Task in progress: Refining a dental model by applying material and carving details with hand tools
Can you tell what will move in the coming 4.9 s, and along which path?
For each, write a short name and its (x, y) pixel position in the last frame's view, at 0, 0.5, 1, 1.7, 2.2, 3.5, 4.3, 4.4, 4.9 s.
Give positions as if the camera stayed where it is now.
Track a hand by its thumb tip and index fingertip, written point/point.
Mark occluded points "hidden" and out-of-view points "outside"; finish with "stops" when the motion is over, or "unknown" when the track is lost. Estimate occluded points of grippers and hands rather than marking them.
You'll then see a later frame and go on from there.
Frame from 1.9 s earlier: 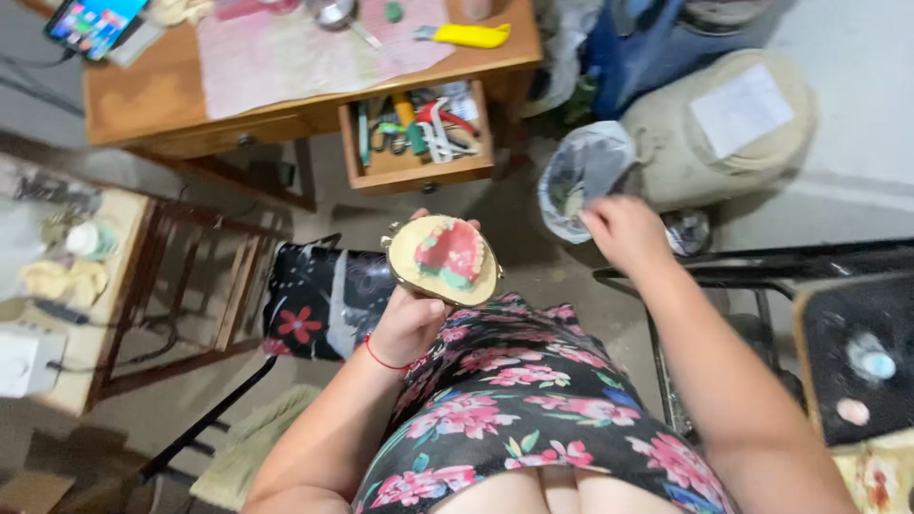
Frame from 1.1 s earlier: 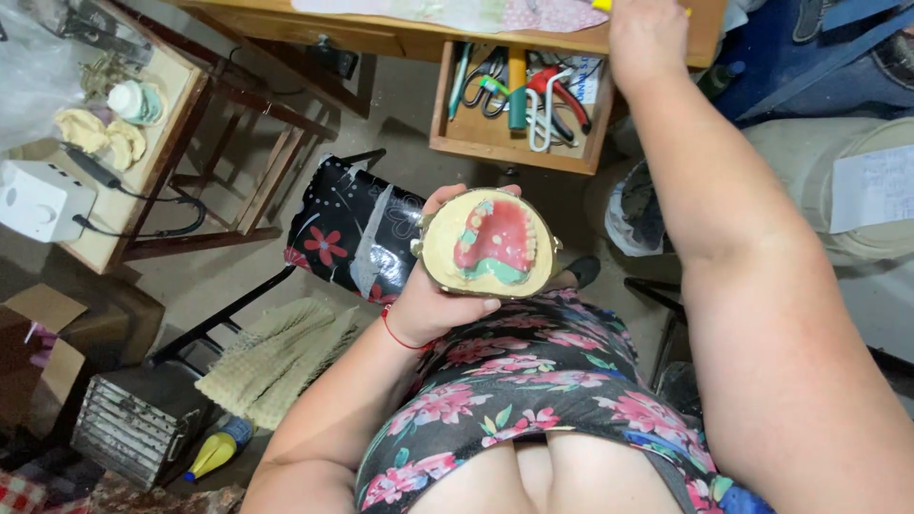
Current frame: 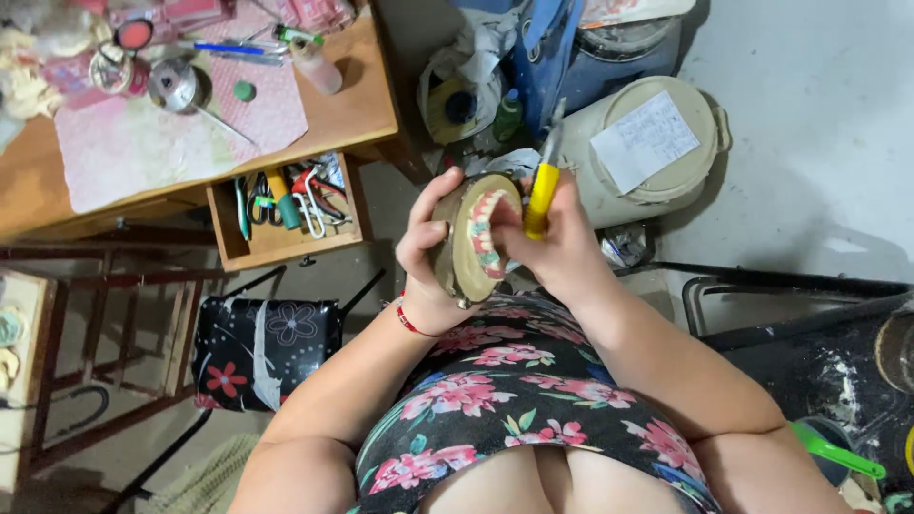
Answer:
denture model in metal flask: (478, 237) (449, 167) (425, 141) (423, 144) (431, 157) (436, 158) (458, 177) (454, 176) (452, 172)
yellow utility knife: (544, 186) (566, 116) outside outside outside outside outside outside outside
left hand: (507, 247)/(441, 232) (476, 218)/(406, 116) (444, 208)/(401, 88) (447, 196)/(408, 105) (454, 196)/(413, 125) (470, 200)/(401, 133) (404, 160)/(468, 160) (398, 160)/(461, 153) (402, 168)/(464, 152)
right hand: (495, 228)/(527, 185) (596, 180)/(594, 174) (462, 187)/(517, 153) (454, 194)/(518, 163) (465, 197)/(514, 182) (461, 195)/(460, 148) (548, 130)/(552, 107) (538, 140)/(545, 105) (487, 149)/(509, 148)

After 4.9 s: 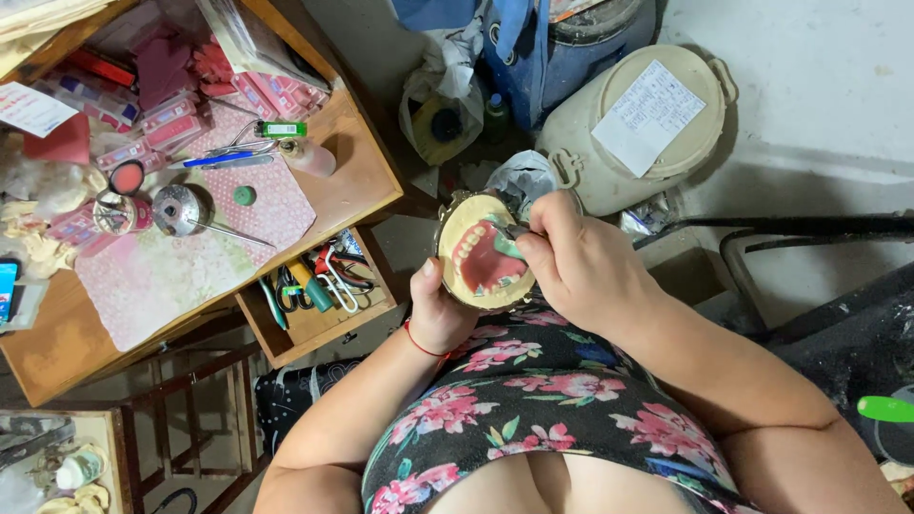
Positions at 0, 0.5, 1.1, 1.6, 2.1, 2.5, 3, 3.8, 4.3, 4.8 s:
denture model in metal flask: (484, 251) (480, 257) (485, 264) (480, 270) (481, 276) (464, 272) (440, 250) (413, 271) (423, 267) (429, 268)
yellow utility knife: (520, 231) (504, 236) (511, 241) (513, 242) (545, 218) (559, 204) (556, 211) (478, 266) (482, 265) (485, 264)
left hand: (434, 262)/(491, 227) (446, 271)/(486, 224) (436, 262)/(502, 232) (460, 288)/(483, 218) (419, 254)/(494, 235) (402, 247)/(475, 230) (372, 251)/(440, 210) (368, 302)/(408, 227) (384, 305)/(403, 215) (402, 310)/(402, 213)
right hand: (522, 237)/(543, 227) (509, 238)/(531, 233) (523, 244)/(539, 237) (515, 244)/(533, 237) (522, 221)/(529, 196) (530, 214)/(545, 184) (556, 220)/(541, 213) (497, 265)/(504, 267) (502, 265)/(509, 266) (505, 268)/(512, 266)

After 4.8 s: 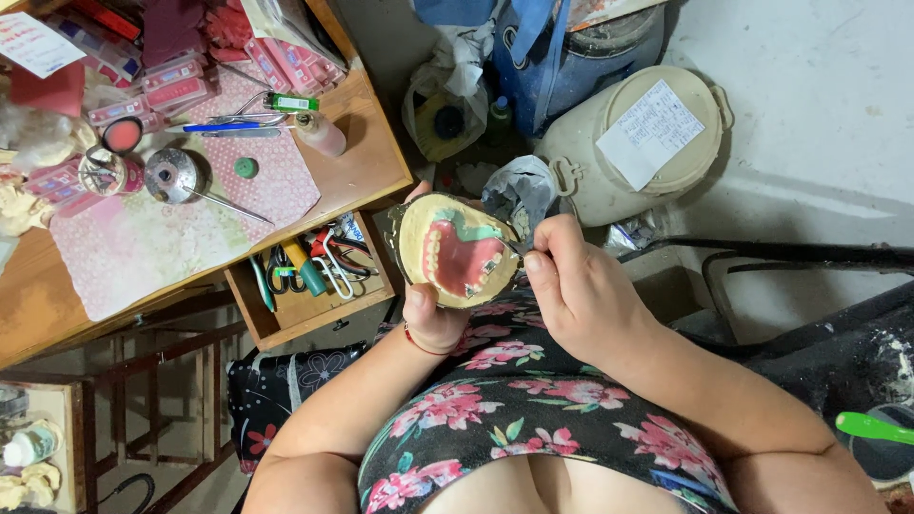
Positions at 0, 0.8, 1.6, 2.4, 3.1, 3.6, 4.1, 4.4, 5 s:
denture model in metal flask: (456, 250) (453, 254) (455, 264) (460, 269) (456, 252) (468, 259) (464, 269) (465, 269) (470, 262)
yellow utility knife: (514, 250) (505, 258) (509, 268) (510, 260) (518, 255) (515, 269) (545, 221) (545, 226) (536, 231)
left hand: (425, 290)/(432, 192) (415, 282)/(452, 215) (409, 282)/(458, 221) (423, 288)/(447, 214) (397, 233)/(460, 213) (418, 233)/(477, 230) (414, 234)/(479, 231) (412, 225)/(481, 228) (418, 219)/(484, 221)
right hand: (535, 255)/(539, 255) (518, 263)/(523, 262) (526, 272)/(541, 271) (514, 273)/(535, 258) (529, 255)/(523, 258) (524, 271)/(543, 265) (537, 237)/(541, 214) (544, 227)/(553, 239) (514, 335)/(566, 229)

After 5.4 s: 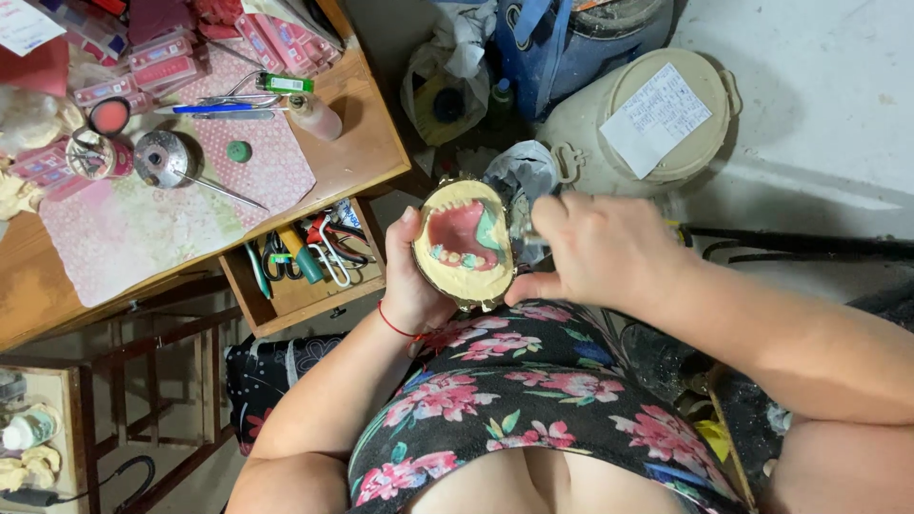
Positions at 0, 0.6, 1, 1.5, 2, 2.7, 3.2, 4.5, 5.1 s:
denture model in metal flask: (464, 241) (468, 243) (468, 243) (472, 247) (479, 250) (488, 249) (482, 241) (469, 250) (471, 251)
yellow utility knife: (536, 237) (531, 235) (533, 248) (542, 212) (540, 219) (541, 232) (536, 245) (519, 252) (521, 255)
left hand: (412, 195)/(475, 201) (416, 196)/(475, 200) (418, 199)/(475, 205) (419, 200)/(479, 203) (434, 212)/(497, 218) (445, 211)/(500, 213) (435, 203)/(482, 205) (414, 252)/(452, 188) (442, 280)/(452, 193)
right hand: (501, 304)/(561, 232) (503, 303)/(566, 234) (508, 290)/(565, 242) (515, 308)/(570, 214) (513, 309)/(573, 223) (519, 311)/(576, 239) (514, 288)/(568, 246) (538, 255)/(548, 274) (537, 260)/(548, 284)

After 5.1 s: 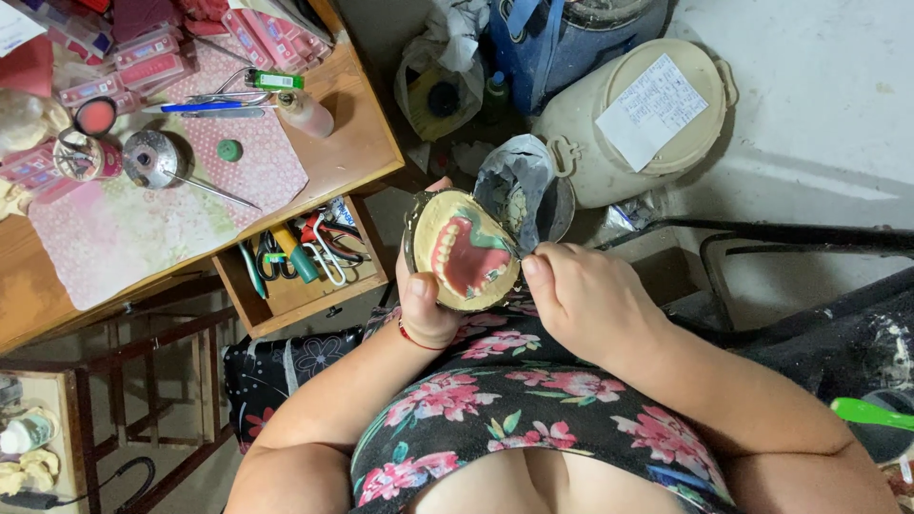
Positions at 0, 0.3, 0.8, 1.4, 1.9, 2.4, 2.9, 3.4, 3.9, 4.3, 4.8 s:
denture model in metal flask: (463, 250) (466, 254) (487, 267) (488, 273) (496, 276) (469, 238) (486, 252) (483, 270) (390, 347) (274, 404) (201, 345)
yellow utility knife: (514, 253) (511, 253) (570, 185) (580, 180) (582, 158) (604, 187) (607, 209) (608, 214) (568, 217) (468, 235) (340, 149)
left hand: (434, 280)/(443, 191) (442, 282)/(446, 195) (434, 236)/(500, 222) (447, 234)/(511, 246) (459, 225)/(512, 246) (407, 207)/(469, 196) (415, 231)/(497, 232) (413, 276)/(497, 256) (433, 397)/(368, 328) (293, 445)/(264, 385) (189, 383)/(193, 336)
right hand: (530, 258)/(542, 281) (527, 255)/(536, 298) (525, 189)/(549, 185) (554, 199)/(545, 183) (559, 166)/(566, 146) (575, 190)/(584, 181) (602, 221)/(598, 200) (588, 234)/(595, 217) (548, 242)/(548, 225) (450, 265)/(444, 223) (314, 169)/(288, 160)

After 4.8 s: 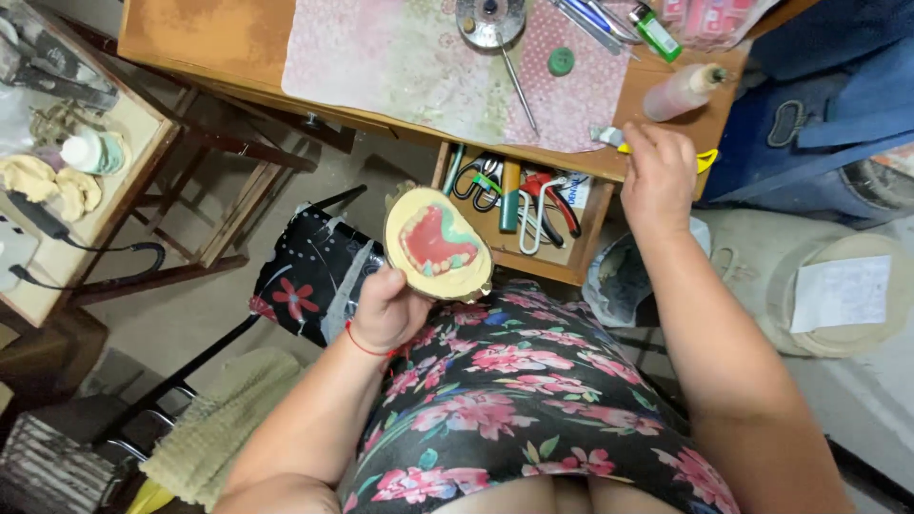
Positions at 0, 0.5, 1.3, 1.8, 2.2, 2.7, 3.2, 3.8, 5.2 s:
denture model in metal flask: (437, 244) (447, 204) (423, 110) (340, 106) (346, 70) (352, 57) (356, 74) (339, 75) (353, 63)
wooden tool drawer: (520, 211) (520, 211) (504, 221) (504, 206) (469, 170) (462, 162) stops
thin metal wax carving tool: (520, 94) (520, 94) (520, 94) (520, 94) (520, 94) (515, 80) (511, 75) (433, 76) (505, 68)
left hand: (403, 274)/(432, 229) (394, 195)/(468, 183) (390, 77)/(449, 97) (299, 61)/(363, 80) (313, 25)/(384, 50) (333, 22)/(379, 57) (332, 16)/(398, 46) (307, 21)/(388, 47) (318, 46)/(390, 25)
right hand: (631, 153)/(625, 129) (643, 234)/(637, 233) (533, 233)/(557, 223) (469, 240)/(511, 242) (465, 147)/(478, 153) (513, 100)/(506, 103) (510, 98)/(504, 91) (391, 100)/(428, 106) (481, 35)/(489, 40)

